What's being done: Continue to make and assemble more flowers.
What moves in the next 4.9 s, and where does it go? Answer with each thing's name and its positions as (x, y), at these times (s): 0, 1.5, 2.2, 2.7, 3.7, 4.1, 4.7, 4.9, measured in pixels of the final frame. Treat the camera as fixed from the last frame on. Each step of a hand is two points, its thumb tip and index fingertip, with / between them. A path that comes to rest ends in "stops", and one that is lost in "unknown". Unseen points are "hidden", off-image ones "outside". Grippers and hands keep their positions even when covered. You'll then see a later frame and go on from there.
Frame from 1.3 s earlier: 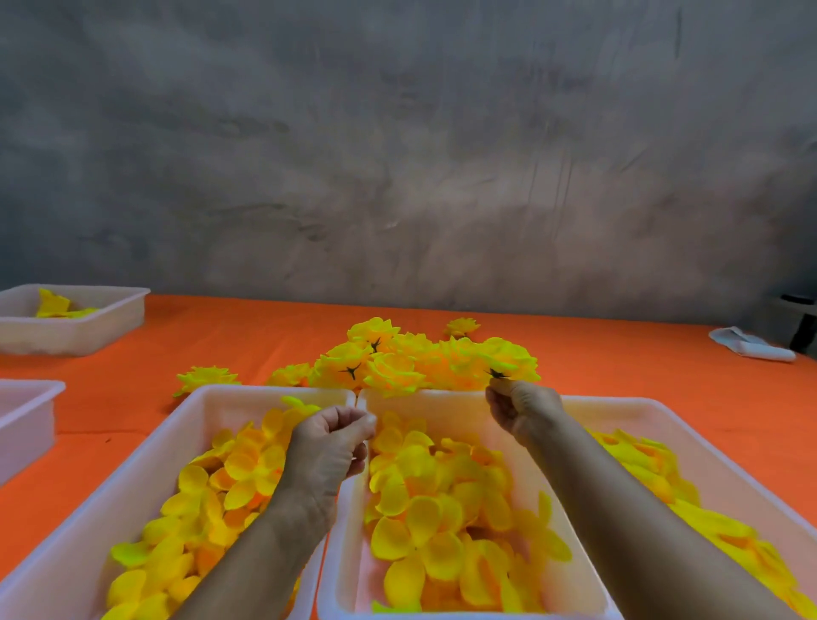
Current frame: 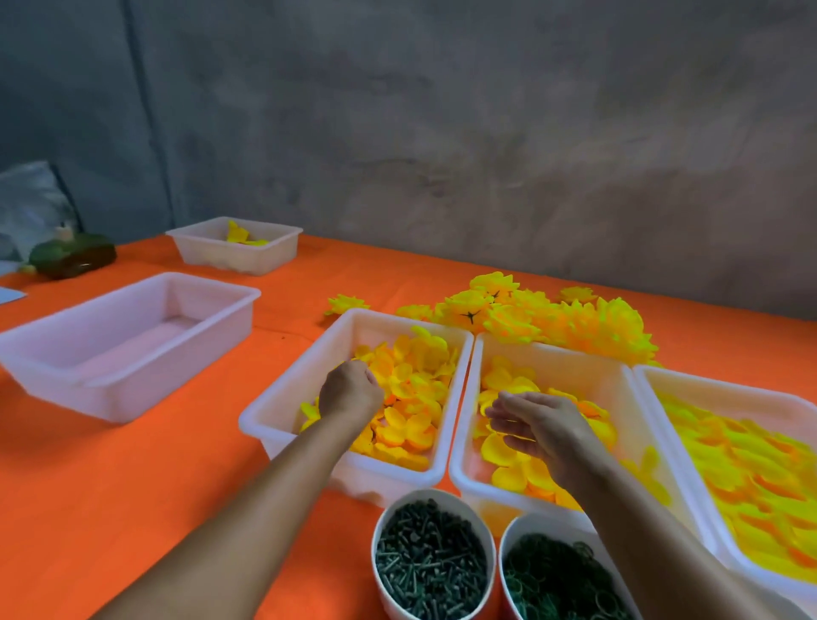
small yellow petal piece: hidden (443, 378) (447, 387) (451, 382) (444, 384) (439, 386) (425, 364) (435, 374)
left hand: (373, 385)/(375, 386) (434, 371)/(427, 363) (435, 366)/(431, 367) (436, 359)/(437, 360) (441, 354)/(437, 353) (438, 358)/(439, 374) (404, 338)/(409, 351) (416, 350)/(422, 340)
right hand: (497, 394)/(491, 406) (445, 358)/(441, 358) (443, 370)/(445, 371) (448, 366)/(451, 363) (446, 363)/(448, 356) (443, 368)/(447, 366) (437, 358)/(441, 364) (450, 363)/(444, 367)

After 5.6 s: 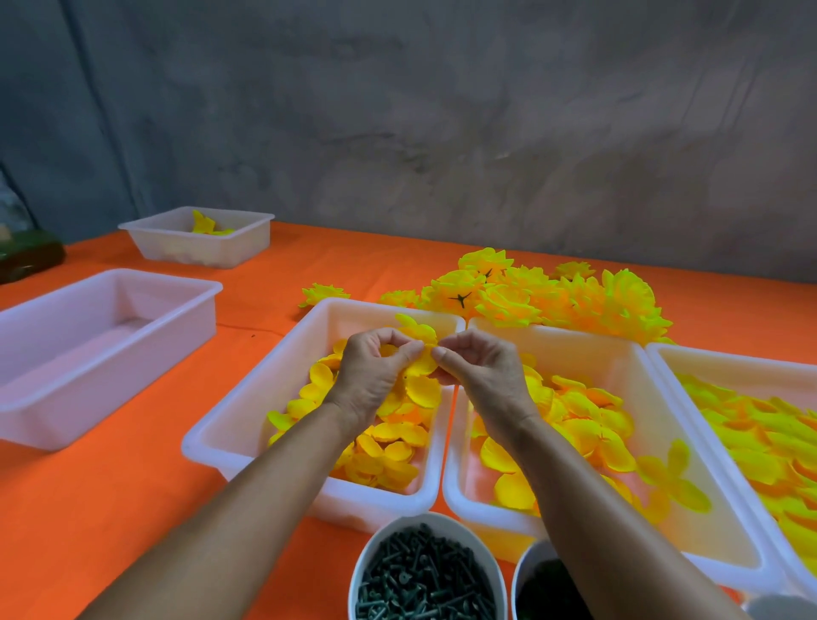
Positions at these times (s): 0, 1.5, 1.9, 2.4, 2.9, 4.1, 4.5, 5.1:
small yellow petal piece: (420, 368) (421, 369) (418, 368) (415, 362) (420, 367) (417, 357) (405, 348) (408, 346)
left hand: (422, 341)/(418, 349) (434, 349)/(430, 344) (418, 346)/(417, 341) (420, 340)/(413, 332) (436, 352)/(430, 342) (426, 332)/(416, 341) (402, 327)/(398, 337) (403, 331)/(392, 330)
right hand: (432, 348)/(434, 347) (439, 356)/(434, 348) (433, 350)/(427, 367) (431, 350)/(421, 359) (437, 347)/(438, 360) (437, 337)/(424, 346) (427, 354)/(415, 340) (426, 355)/(414, 342)

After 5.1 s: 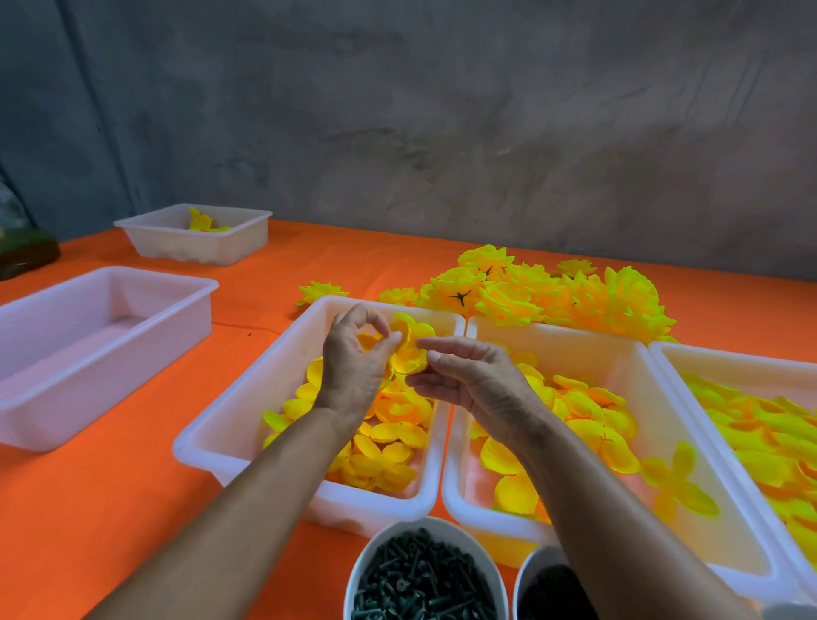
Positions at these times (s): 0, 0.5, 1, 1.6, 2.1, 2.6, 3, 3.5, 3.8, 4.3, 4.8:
small yellow petal piece: (406, 345) (414, 343) (418, 347) (418, 348) (418, 346) (417, 350) (385, 336) (366, 333) (347, 316) (441, 336) (437, 352)
small yellow petal piece: hidden hidden hidden hidden hidden hidden (426, 350) (437, 349) (404, 380) hidden hidden
left hand: (401, 330)/(390, 330) (441, 355)/(415, 336) (433, 344)/(420, 340) (431, 346)/(427, 346) (425, 340)/(423, 342) (398, 339)/(399, 342) (357, 329)/(373, 325) (338, 320)/(342, 325) (328, 309)/(331, 312) (459, 373)/(454, 366) (427, 341)/(434, 348)
right hand: (425, 354)/(413, 341) (441, 340)/(435, 338) (438, 342)/(433, 340) (434, 345)/(430, 346) (437, 342)/(427, 342) (441, 372)/(440, 361) (451, 365)/(453, 359) (462, 354)/(449, 351) (430, 368)/(424, 360) (456, 334)/(450, 357) (445, 334)/(431, 339)

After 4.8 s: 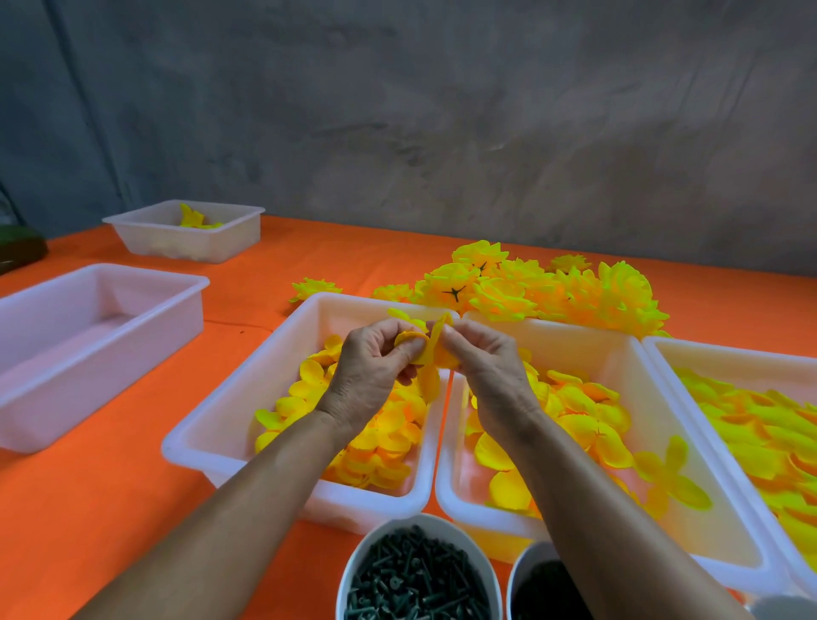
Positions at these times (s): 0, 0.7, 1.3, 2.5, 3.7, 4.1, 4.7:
small yellow petal piece: (430, 348) (424, 351) (422, 343) (368, 321) (417, 343) (405, 349) (388, 439)
left hand: (421, 337)/(427, 344) (422, 336)/(422, 347) (412, 334)/(410, 333) (343, 307)/(345, 302) (412, 336)/(417, 334) (409, 346)/(392, 361) (381, 430)/(379, 436)
right hand: (439, 330)/(424, 335) (424, 342)/(422, 354) (462, 346)/(456, 360) (449, 345)/(445, 343) (427, 342)/(431, 353) (418, 342)/(425, 343) (571, 378)/(570, 377)

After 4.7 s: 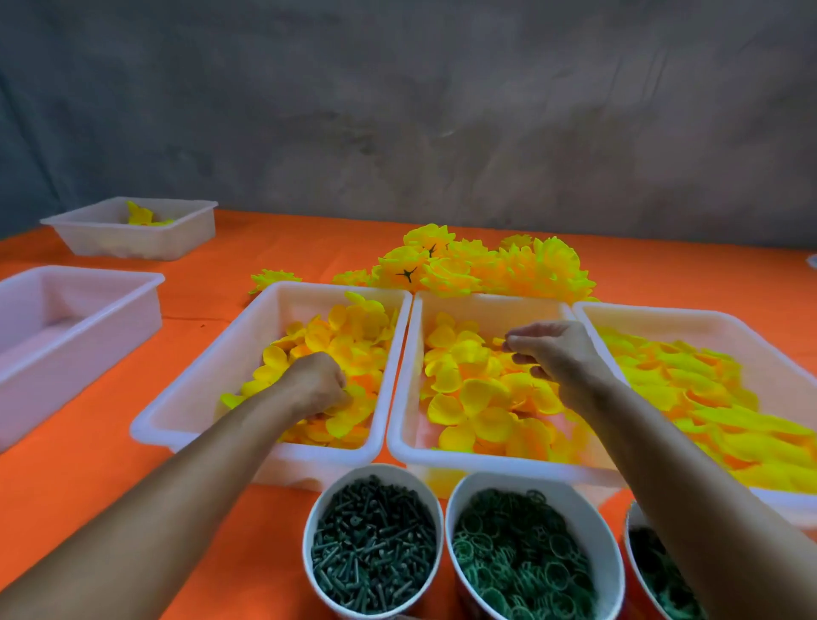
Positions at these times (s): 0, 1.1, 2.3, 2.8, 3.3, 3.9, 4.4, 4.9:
large yellow petal piece: hidden (486, 345) (493, 357) (501, 350) (509, 379) (489, 416) stops
large yellow petal piece: hidden hidden hidden hidden hidden (479, 352) (473, 335) (489, 348)
left hand: (343, 402)/(340, 406) (472, 341)/(469, 338) (478, 338)/(479, 332) (474, 314)/(479, 320) (469, 384)/(474, 342) (473, 366)/(477, 347) (460, 330)/(468, 314) (480, 332)/(474, 337)
right hand: (505, 340)/(504, 339) (493, 335)/(490, 331) (496, 331)/(486, 337) (503, 319)/(498, 331) (509, 364)/(527, 374) (491, 357)/(478, 356) (487, 353)/(469, 328) (492, 337)/(495, 335)

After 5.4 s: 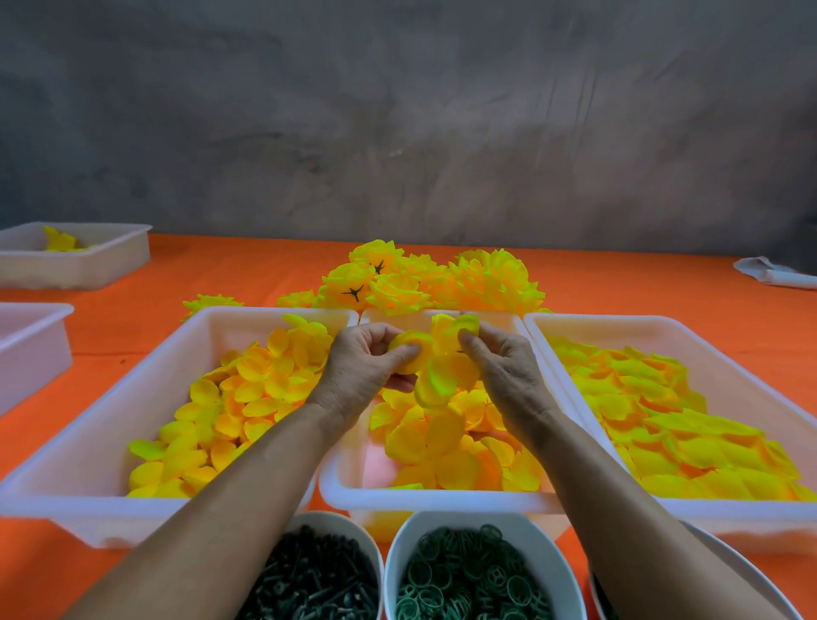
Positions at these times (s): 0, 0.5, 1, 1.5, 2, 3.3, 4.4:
large yellow petal piece: (435, 359) (436, 360) (405, 336) (397, 319) (432, 362) (424, 354) (416, 356)
large yellow petal piece: hidden (477, 333) (476, 345) (450, 442) stops
left hand: (418, 349)/(416, 349) (423, 357)/(421, 345) (393, 338)/(393, 331) (379, 317)/(382, 316) (429, 352)/(418, 351) (440, 356)/(429, 341) (414, 351)/(413, 342)
right hand: (457, 329)/(446, 311) (473, 320)/(463, 315) (478, 324)/(476, 348) (421, 392)/(447, 392) (443, 354)/(452, 371) (439, 349)/(464, 367) (454, 329)/(456, 349)

